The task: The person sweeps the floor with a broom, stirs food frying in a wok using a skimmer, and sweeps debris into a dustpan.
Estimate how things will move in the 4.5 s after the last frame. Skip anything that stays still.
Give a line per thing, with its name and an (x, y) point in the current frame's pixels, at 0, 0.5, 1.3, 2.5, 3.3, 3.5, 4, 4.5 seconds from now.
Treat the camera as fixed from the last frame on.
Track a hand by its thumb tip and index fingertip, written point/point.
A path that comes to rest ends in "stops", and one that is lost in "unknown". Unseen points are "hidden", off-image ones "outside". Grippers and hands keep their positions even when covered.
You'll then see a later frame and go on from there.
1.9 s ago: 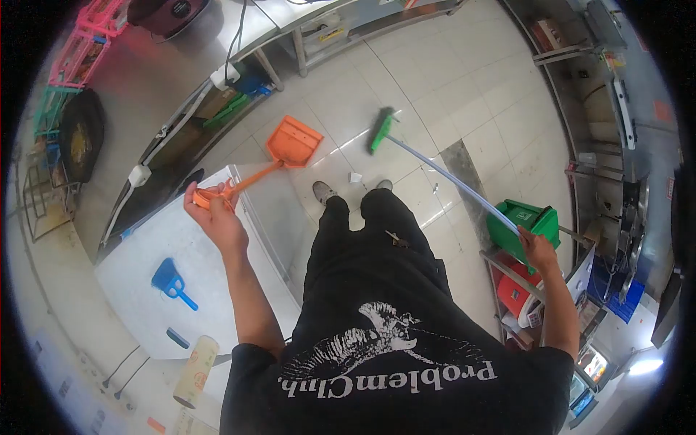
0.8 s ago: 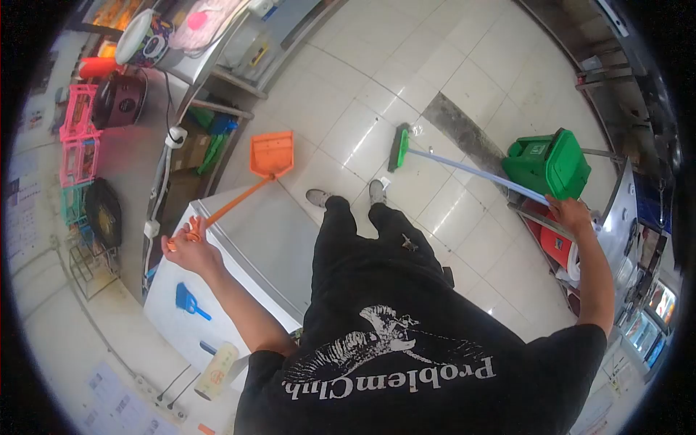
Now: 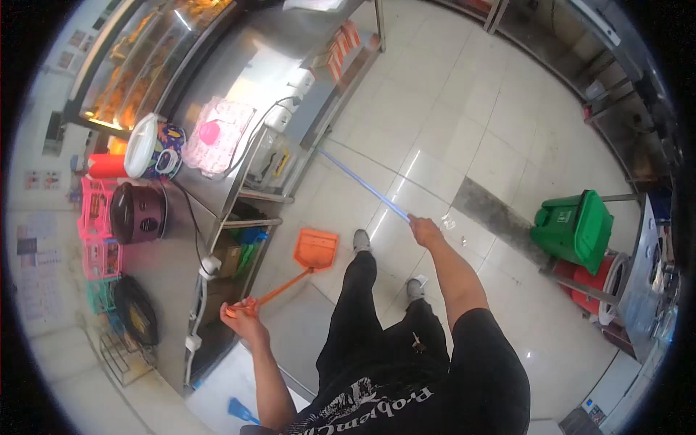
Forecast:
green broom with light blue handle: (364, 185) (424, 200) (403, 60) (440, 43) (476, 131) (465, 151) (447, 148) (442, 186)
orange long-handled dustpan: (309, 264) (293, 222) (319, 184) (376, 82) (356, 68) (368, 61) (377, 72) (376, 73)
left hand: (237, 304)/(227, 302) (222, 226)/(216, 222) (240, 170)/(232, 169) (316, 38)/(310, 39) (338, 7)/(332, 6) (346, 1)/outside (354, 3)/outside (372, 20)/outside
right hand: (412, 222)/(410, 214) (496, 266)/(496, 255) (424, 100)/(426, 97) (462, 79)/(461, 73) (505, 194)/(509, 192) (458, 221)/(463, 228) (358, 185)/(375, 196) (329, 206)/(354, 216)

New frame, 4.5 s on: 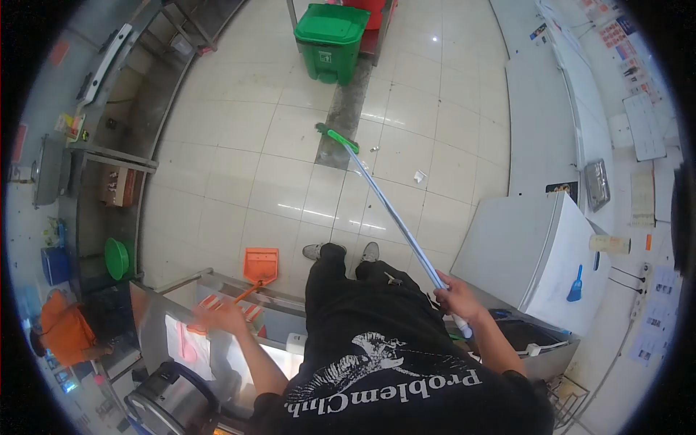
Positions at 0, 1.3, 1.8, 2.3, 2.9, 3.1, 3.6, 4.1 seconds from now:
green broom with light blue handle: (389, 209) (446, 259) (431, 227) (425, 200) (460, 243) (442, 235) (400, 202) (365, 252)
left hand: (223, 303)/(194, 311) (437, 287)/(441, 282) (425, 251)/(421, 247) (406, 213)/(403, 207) (446, 259)/(443, 255) (429, 246)/(423, 244) (398, 209)/(391, 208) (366, 244)/(368, 248)
right hand: (439, 294)/(435, 272) (496, 278)/(483, 291) (500, 255)/(486, 271) (488, 233)/(478, 237) (520, 251)/(520, 259) (506, 246)/(501, 255) (479, 239)/(478, 249) (399, 209)/(409, 217)

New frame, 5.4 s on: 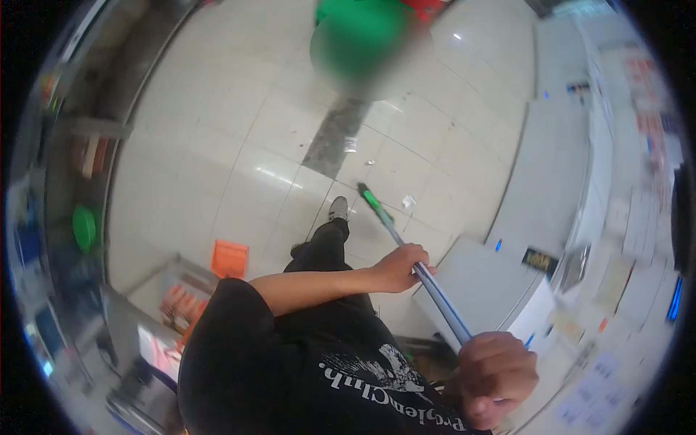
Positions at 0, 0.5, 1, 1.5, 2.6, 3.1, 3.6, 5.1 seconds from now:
green broom with light blue handle: (413, 261) (450, 267) (422, 199) (396, 157) (498, 156) (439, 83) (542, 87) (455, 15)
left hand: (433, 271)/(419, 269) (445, 271)/(440, 268) (407, 213)/(404, 210) (371, 172)/(369, 168) (472, 173)/(470, 169) (409, 111)/(404, 109) (525, 114)/(522, 111) (447, 43)/(441, 44)
right hand: (471, 412)/(481, 396) (461, 292)/(449, 301) (498, 248)/(483, 261) (474, 179)/(460, 200) (565, 180)/(557, 190) (516, 96)/(510, 105) (585, 83)/(583, 96) outside/(505, 6)

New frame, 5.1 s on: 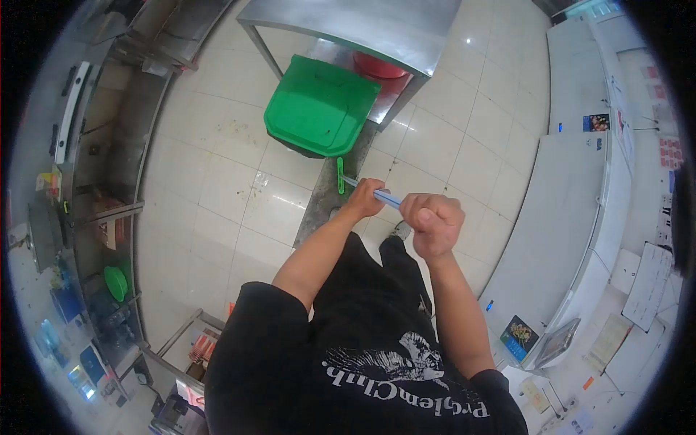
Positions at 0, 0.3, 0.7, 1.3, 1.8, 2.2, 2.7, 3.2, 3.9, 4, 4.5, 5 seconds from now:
green broom with light blue handle: (373, 194) (321, 206) (240, 192) (250, 190) (234, 199) (236, 202) (258, 193) (350, 194) (331, 112) (325, 112) (292, 95) (274, 89)
green lidded trash bin: (321, 108) (321, 108) (321, 108) (326, 114) (341, 160) (356, 185) (412, 209) stops
left hand: (387, 191)/(378, 195) (348, 201)/(340, 205) (255, 182)/(254, 191) (248, 189)/(246, 200) (243, 188)/(241, 200) (239, 199)/(238, 209) (260, 190)/(255, 201) (368, 196)/(359, 198) (366, 137)/(360, 136) (360, 140)/(352, 140) (340, 128)/(330, 129) (313, 114)/(304, 116)
right hand: (422, 205)/(424, 224) (347, 225)/(358, 240) (347, 176)/(348, 176) (352, 142)/(349, 149) (383, 178)/(379, 179) (391, 212)/(386, 212) (435, 252)/(426, 251) (419, 229)/(436, 203) (337, 79)/(342, 105) (334, 78)/(340, 105) (268, 39)/(284, 72) (252, 51)/(267, 75)

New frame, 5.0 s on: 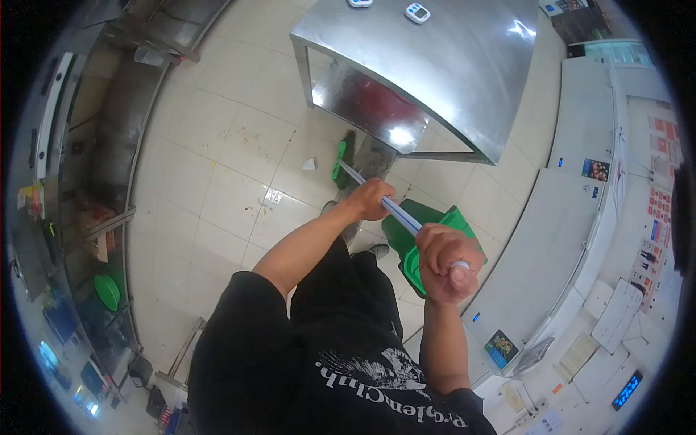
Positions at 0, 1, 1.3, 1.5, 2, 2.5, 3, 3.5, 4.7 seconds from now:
green broom with light blue handle: (383, 200) (356, 224) (371, 246) (367, 206) (348, 215) (336, 152) (312, 127) (258, 190) (234, 187)
left hand: (393, 202)/(383, 201) (375, 229)/(365, 227) (403, 241)/(389, 242) (395, 205)/(390, 201) (384, 205)/(371, 209) (356, 159)/(346, 162) (358, 126)/(354, 127) (329, 194)/(327, 190) (301, 315)/(298, 319)
right hand: (460, 271)/(446, 270) (457, 309)/(440, 308) (470, 404)/(456, 386) (393, 280)/(403, 272) (479, 344)/(462, 326) (464, 158)/(448, 178) unknown

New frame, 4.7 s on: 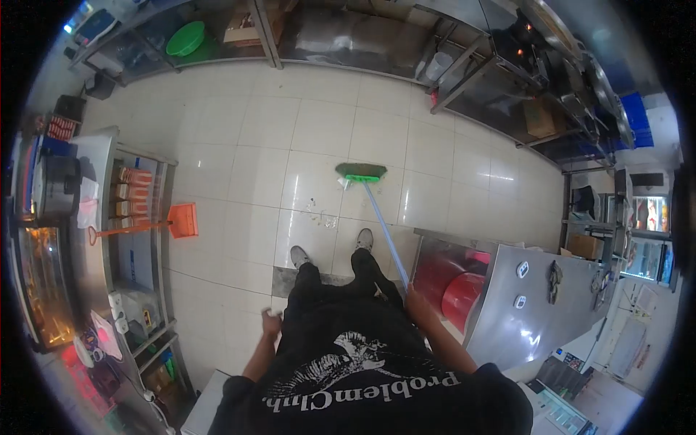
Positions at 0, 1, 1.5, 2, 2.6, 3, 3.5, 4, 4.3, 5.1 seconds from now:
green broom with light blue handle: (387, 234) (376, 225) (320, 187) (353, 213) (365, 202) (355, 228) (394, 193) (366, 179) (363, 247) (418, 156)
left hand: (282, 314)/(272, 310) (279, 329)/(272, 332) (300, 317)/(287, 319) (310, 321)/(298, 326) (313, 320)/(298, 325) (300, 330)/(282, 337) (299, 327)/(282, 332) (262, 326)/(246, 326) (221, 297)/(208, 295) (192, 186)/(180, 175)
right hand: (408, 302)/(412, 284) (440, 282)/(438, 262) (393, 213)/(382, 198) (443, 210)/(421, 203) (464, 189)/(443, 181) (435, 207)/(412, 207) (491, 184)/(471, 178) (411, 227)/(408, 213) (406, 310)/(402, 294) (413, 209)/(421, 199)

